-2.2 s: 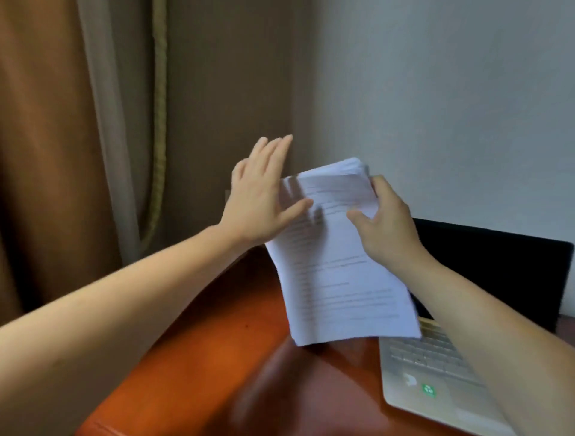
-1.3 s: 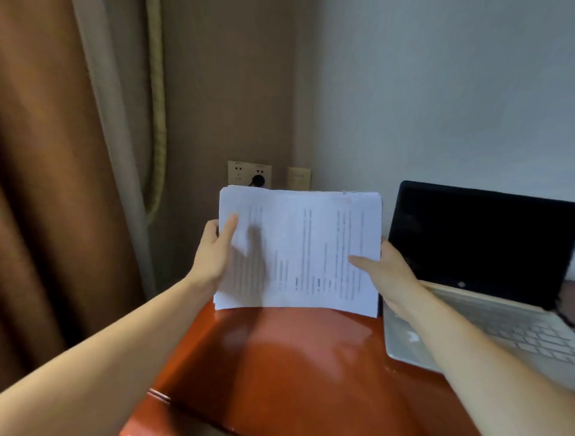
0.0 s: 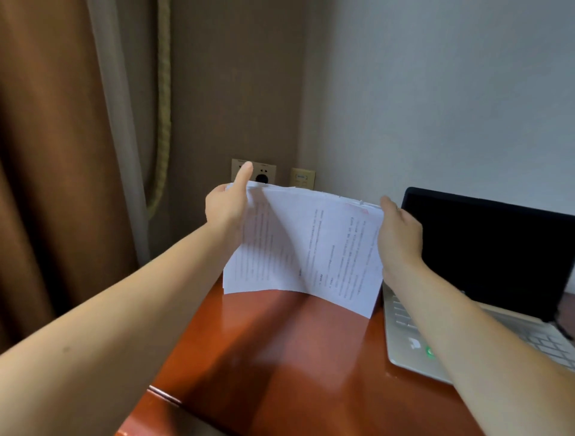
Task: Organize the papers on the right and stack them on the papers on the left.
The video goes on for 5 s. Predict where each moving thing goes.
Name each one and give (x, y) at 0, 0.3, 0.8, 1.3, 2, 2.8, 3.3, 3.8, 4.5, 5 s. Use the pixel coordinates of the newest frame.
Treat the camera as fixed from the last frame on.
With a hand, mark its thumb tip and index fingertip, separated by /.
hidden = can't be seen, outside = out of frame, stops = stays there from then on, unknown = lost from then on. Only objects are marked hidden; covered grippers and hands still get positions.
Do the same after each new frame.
thick stack of printed papers: (305, 245) (305, 243) (311, 243) (310, 228) (322, 219) (318, 228) (320, 230) (323, 219) (297, 299) (283, 296)
left hand: (246, 165)/(245, 186) (239, 170)/(245, 182) (283, 188)/(259, 145) (291, 184)/(284, 193) (266, 206)/(275, 213) (283, 267)/(270, 236) (266, 208)/(271, 209) (264, 200)/(270, 203) (257, 271)/(259, 275) (251, 265)/(249, 269)
right hand: (386, 197)/(377, 220) (376, 200)/(370, 210) (356, 225)/(361, 220) (363, 216)/(378, 202) (355, 226)/(359, 215) (341, 282)/(343, 253) (357, 229)/(361, 219) (364, 219)/(363, 211) (339, 287)/(329, 282) (333, 279)/(336, 279)

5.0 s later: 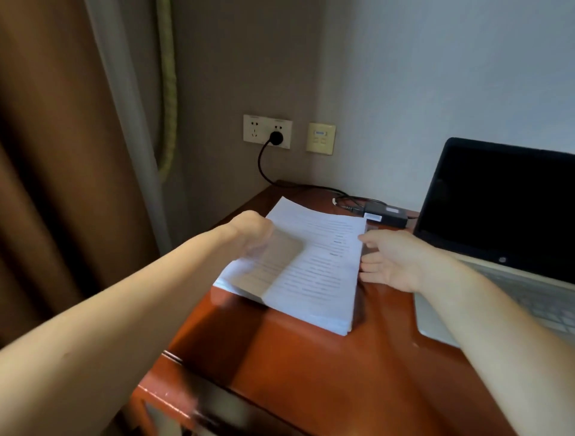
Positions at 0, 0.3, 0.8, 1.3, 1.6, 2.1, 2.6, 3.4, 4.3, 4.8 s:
thick stack of printed papers: (301, 261) (266, 244) (263, 240) (255, 238) stops
thin bunch of printed forms: hidden hidden hidden outside outside outside outside (545, 318) (556, 297) (539, 293)
left hand: (266, 228)/(265, 233) (232, 217)/(235, 226) (235, 208)/(228, 207) (446, 259)/(441, 229) outside outside outside (437, 266)/(411, 269) (434, 266)/(400, 280) (409, 243)/(396, 266)
right hand: (357, 243)/(359, 244) (311, 230)/(319, 227) (316, 229)/(320, 226) (540, 299)/(527, 297) outside outside outside (451, 300)/(446, 273) (490, 269)/(469, 268) (456, 290)/(436, 264)

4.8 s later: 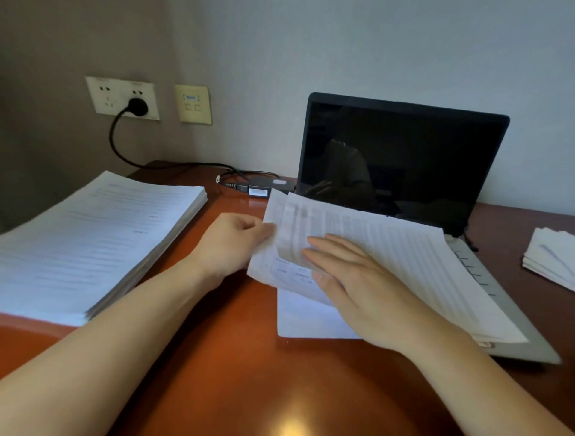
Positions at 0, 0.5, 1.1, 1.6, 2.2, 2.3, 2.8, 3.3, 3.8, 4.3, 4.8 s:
thin bunch of printed forms: (382, 261) (415, 271) (408, 268) (383, 269) (402, 268) (403, 268) (393, 271) (390, 276) (376, 176) (416, 118) (393, 145)
left hand: (276, 220)/(267, 248) (287, 211)/(283, 253) (284, 241)/(264, 270) (277, 221)/(273, 240) (289, 251)/(274, 271) (276, 243)/(253, 271) (263, 228)/(238, 256) (258, 230)/(261, 235) (318, 185)/(314, 195) (335, 144)/(335, 137) (335, 164)/(331, 138)
right hand: (315, 268)/(300, 240) (339, 264)/(317, 229) (348, 272)/(326, 242) (303, 325)/(300, 246) (344, 278)/(330, 255) (348, 274)/(334, 253) (347, 272)/(330, 250) (315, 303)/(303, 252) (396, 180)/(380, 196) (458, 98)/(461, 87) (409, 149)/(422, 121)

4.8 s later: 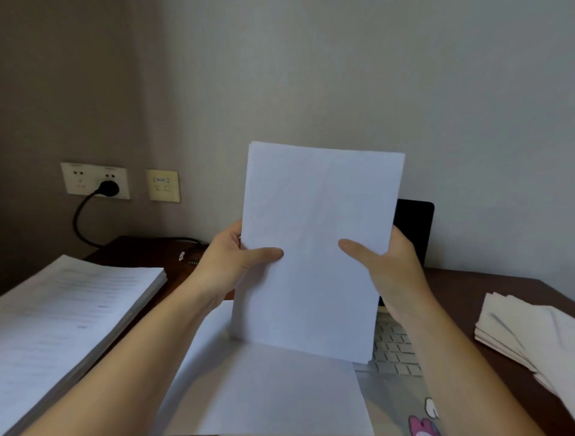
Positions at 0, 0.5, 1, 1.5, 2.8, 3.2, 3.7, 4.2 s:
thin bunch of printed forms: (314, 252) (307, 250) (206, 285) outside outside outside hidden hidden
white paper sheet: (265, 387) (265, 387) (265, 387) (265, 387) (200, 344) (180, 332) outside outside
left hand: (280, 254)/(277, 229) (273, 247)/(277, 252) (178, 261)/(188, 264) outside (184, 292)/(200, 298) (156, 290)/(177, 289) (5, 300)/(3, 277) (54, 296)/(37, 276)
right hand: (342, 242)/(351, 216) (338, 248)/(340, 231) (274, 282)/(262, 263) (78, 326)/(124, 271) (246, 344)/(252, 364) (275, 240)/(271, 251) (101, 328)/(131, 282) (98, 339)/(141, 309)

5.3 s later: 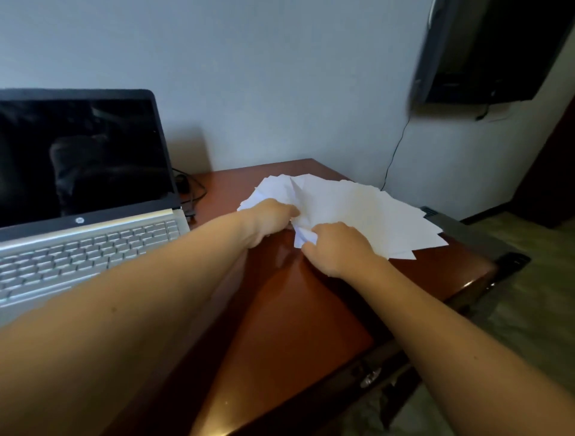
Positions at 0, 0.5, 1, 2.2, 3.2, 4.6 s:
bunch of blank white sheets: (350, 211) (342, 211) (344, 213) (49, 266) (23, 270) (17, 268)
left hand: (297, 212)/(295, 217) (301, 229)/(299, 227) (316, 214)/(300, 207) outside outside outside
right hand: (302, 236)/(315, 239) (296, 253)/(309, 226) (341, 236)/(341, 232) outside outside outside

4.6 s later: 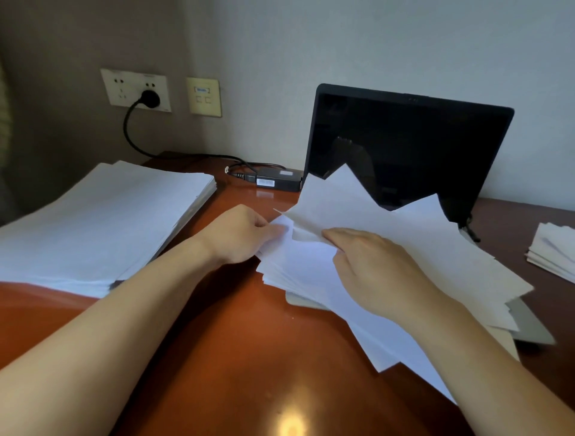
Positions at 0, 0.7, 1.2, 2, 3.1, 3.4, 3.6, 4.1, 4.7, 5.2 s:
bunch of blank white sheets: (400, 247) (389, 243) (382, 242) (363, 153) (381, 112) (379, 138) (367, 156) (372, 133) (187, 210) (129, 236)
left hand: (284, 224)/(256, 248) (269, 201)/(252, 235) (267, 191)/(272, 198) (343, 148)/(301, 137) (345, 143)/(337, 118) (341, 138)/(335, 116) (335, 129)/(325, 113) (312, 106)/(326, 95) (123, 173)/(136, 158) (110, 191)/(89, 183)
right hand: (345, 252)/(334, 246) (332, 255)/(318, 237) (283, 274)/(298, 208) (387, 134)/(387, 128) (428, 124)/(437, 110) (415, 132)/(427, 112) (404, 145)/(415, 122) (416, 138)/(412, 123) (239, 196)/(231, 185) (146, 212)/(164, 188)

